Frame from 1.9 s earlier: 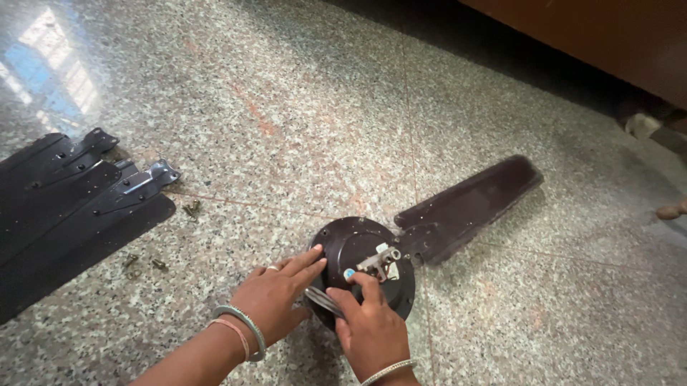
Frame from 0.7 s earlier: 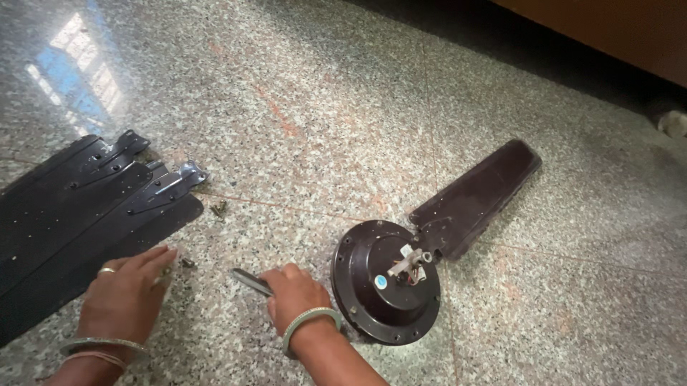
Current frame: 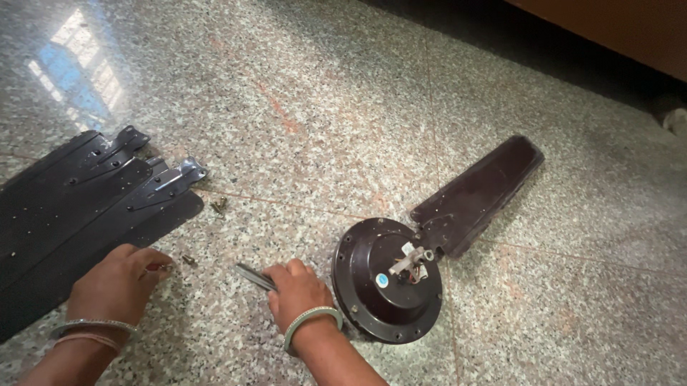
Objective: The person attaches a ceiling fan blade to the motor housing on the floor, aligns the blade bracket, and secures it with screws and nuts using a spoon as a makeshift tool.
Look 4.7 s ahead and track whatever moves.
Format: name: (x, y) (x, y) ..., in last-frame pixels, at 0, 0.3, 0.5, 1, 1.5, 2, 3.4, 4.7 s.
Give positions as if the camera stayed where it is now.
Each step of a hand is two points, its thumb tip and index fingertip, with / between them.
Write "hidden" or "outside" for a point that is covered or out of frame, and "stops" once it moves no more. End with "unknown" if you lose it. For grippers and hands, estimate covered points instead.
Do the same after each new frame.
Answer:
metal spoon: (264, 282) (262, 282) (261, 282) (260, 285) (276, 300) stops
dark fan blade: (54, 184) (54, 184) (54, 184) (54, 184) (54, 184) (6, 207) (25, 189) (144, 193)
left hand: (165, 274)/(167, 266) (168, 271)/(164, 269) (168, 269)/(161, 267) (171, 276)/(162, 250) (123, 242)/(104, 192) (101, 238)/(91, 204) (51, 206)/(62, 164) (216, 230)/(251, 186)
right hand: (271, 296)/(266, 274) (269, 298)/(265, 275) (268, 299)/(264, 274) (265, 301)/(262, 276) (229, 295)/(219, 259) (171, 300)/(158, 262) (164, 288)/(160, 248) (292, 227)/(298, 215)

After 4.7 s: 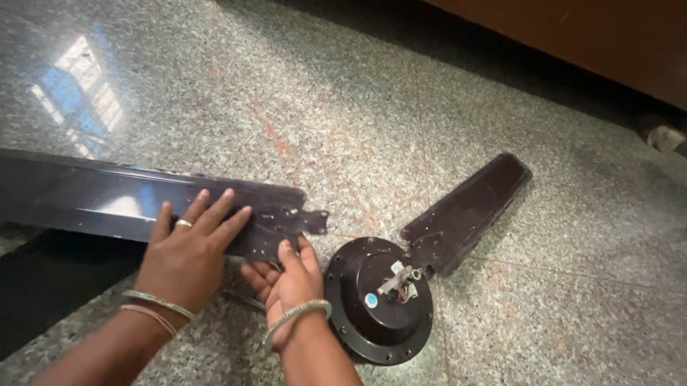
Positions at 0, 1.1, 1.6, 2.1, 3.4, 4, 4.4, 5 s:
fan motor housing with one blade: (379, 299) (379, 299) (379, 299) (379, 299) (399, 286) (393, 284) (390, 282) (393, 287)
dark fan blade: (140, 206) (179, 245) (188, 273) (192, 277) (192, 289) (185, 295) (188, 300) (186, 293)
left hand: (213, 246)/(246, 204) (264, 324)/(332, 237) (271, 336)/(329, 247) (269, 331)/(324, 245) (251, 341)/(306, 253) (265, 359)/(304, 258) (259, 363)/(300, 266) (257, 348)/(289, 247)
right hand: (285, 243)/(292, 231) (337, 297)/(334, 285) (345, 299)/(331, 288) (332, 295)/(321, 297) (340, 308)/(348, 320) (366, 316)/(368, 315) (369, 312)/(366, 307) (358, 307)/(357, 293)

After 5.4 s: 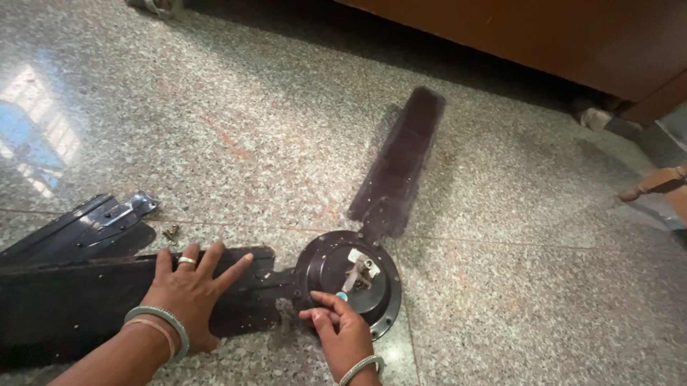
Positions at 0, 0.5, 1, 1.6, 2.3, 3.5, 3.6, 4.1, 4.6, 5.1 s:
metal spoon: hidden hidden hidden hidden (260, 323) (280, 363) (281, 369) (299, 376) stops
dark fan blade: (131, 306) (134, 312) (142, 312) (163, 315) (148, 287) (144, 300) (149, 313) (160, 354) (157, 351) (150, 356)
left hand: (212, 350)/(247, 255) (217, 361)/(253, 263) (222, 357)/(257, 261) (232, 370)/(260, 267) (207, 348)/(246, 244) (202, 354)/(237, 248) (207, 365)/(243, 256) outside/(258, 280) (245, 385)/(253, 280) outside/(242, 283)
right hand: (316, 311)/(313, 295) (308, 322)/(309, 295) (302, 329)/(305, 295) (305, 337)/(300, 309) (304, 333)/(304, 304) (303, 385)/(288, 372) outside/(300, 380) (330, 277)/(363, 241) (352, 280)/(345, 258) (311, 303)/(341, 268)

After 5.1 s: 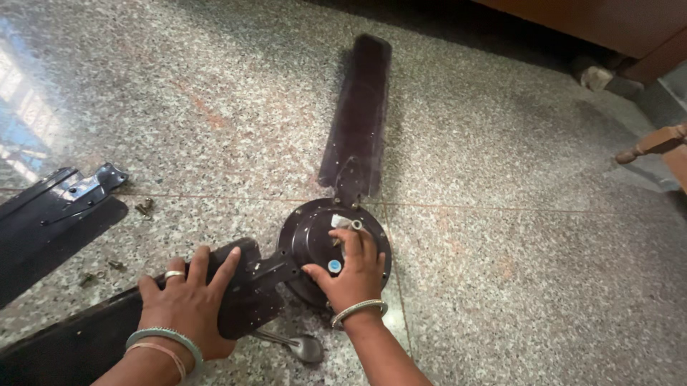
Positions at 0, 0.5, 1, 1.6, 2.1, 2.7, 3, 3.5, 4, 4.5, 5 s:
dark fan blade: (137, 327) (139, 336) (140, 342) (138, 345) (143, 351) (149, 346) (155, 348) (157, 349) (159, 347) (164, 350) (167, 351)
left hand: (230, 354)/(232, 251) (236, 371)/(235, 260) (239, 373)/(236, 265) (234, 364)/(263, 266) (235, 376)/(274, 284) (240, 382)/(277, 284) (245, 380)/(280, 285) (245, 380)/(280, 285) (246, 378)/(281, 283) (247, 381)/(279, 285) (250, 382)/(280, 287)
right hand: (305, 270)/(336, 235) (317, 280)/(332, 234) (317, 279)/(333, 232) (316, 279)/(334, 232) (316, 280)/(335, 232) (316, 280)/(334, 232) (315, 280)/(333, 232) (315, 284)/(334, 234) (309, 294)/(335, 236) stops

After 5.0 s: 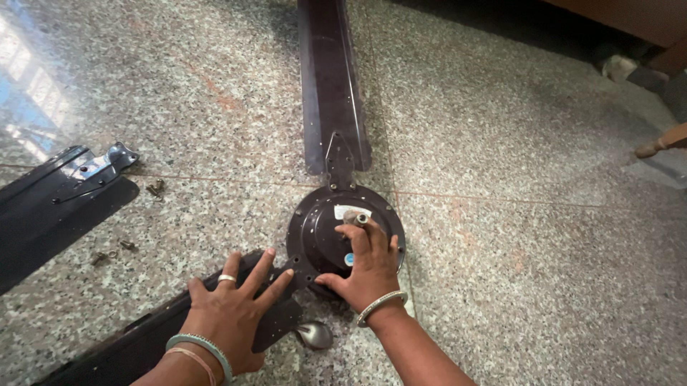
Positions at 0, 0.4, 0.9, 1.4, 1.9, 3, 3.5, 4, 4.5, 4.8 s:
dark fan blade: (174, 333) (174, 335) (176, 336) (173, 338) (174, 337) (234, 365) stops
small screw with nut: (100, 258) (100, 258) (100, 258) (100, 258) (100, 258) (104, 254) (156, 253) (218, 251) (291, 249) (299, 259)
left hand: (257, 369)/(288, 276) (260, 368)/(288, 274) (267, 368)/(290, 275) (265, 366)/(290, 272) (271, 371)/(293, 272) (111, 264)/(106, 253) (113, 258)/(105, 251) (129, 242)/(126, 249) (295, 243)/(294, 243) (297, 250)/(298, 249)
right hand: (317, 283)/(343, 228) (315, 283)/(342, 227) (313, 285)/(342, 226) (300, 285)/(341, 224) (302, 284)/(341, 221) (305, 288)/(341, 220) (304, 288)/(342, 223) (304, 285)/(342, 219) (306, 284)/(345, 215) (306, 282)/(343, 208)

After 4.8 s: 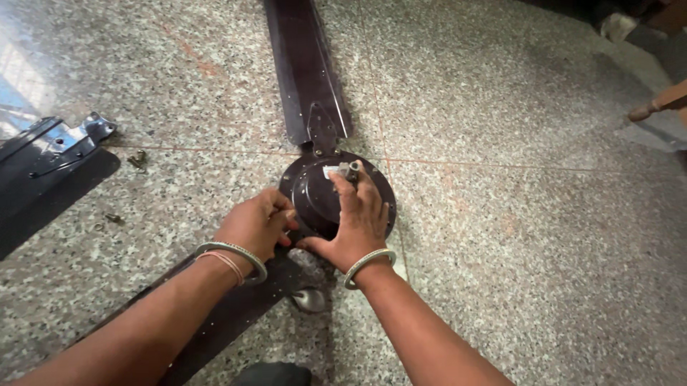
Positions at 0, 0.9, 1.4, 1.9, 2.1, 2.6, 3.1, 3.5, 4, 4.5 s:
small screw with nut: (290, 220) (294, 215) (293, 222) (296, 217) (301, 215) (298, 202) (298, 203) (297, 203) (302, 203) (303, 178)
left hand: (288, 215)/(289, 214) (288, 199)/(292, 210) (293, 204)/(293, 218) (292, 204)/(295, 218) (296, 211)/(304, 215) (290, 201)/(305, 218) (286, 199)/(298, 213) (285, 200)/(298, 210) (289, 202)/(305, 214) (298, 182)/(298, 176)
right hand: (299, 246)/(334, 170) (300, 222)/(307, 219) (295, 232)/(305, 229) (298, 225)/(308, 220) (303, 219)/(308, 215) (302, 207)/(308, 203) (300, 212)/(305, 206) (298, 211)/(302, 201) (301, 204)/(308, 201) (309, 179)/(306, 177)

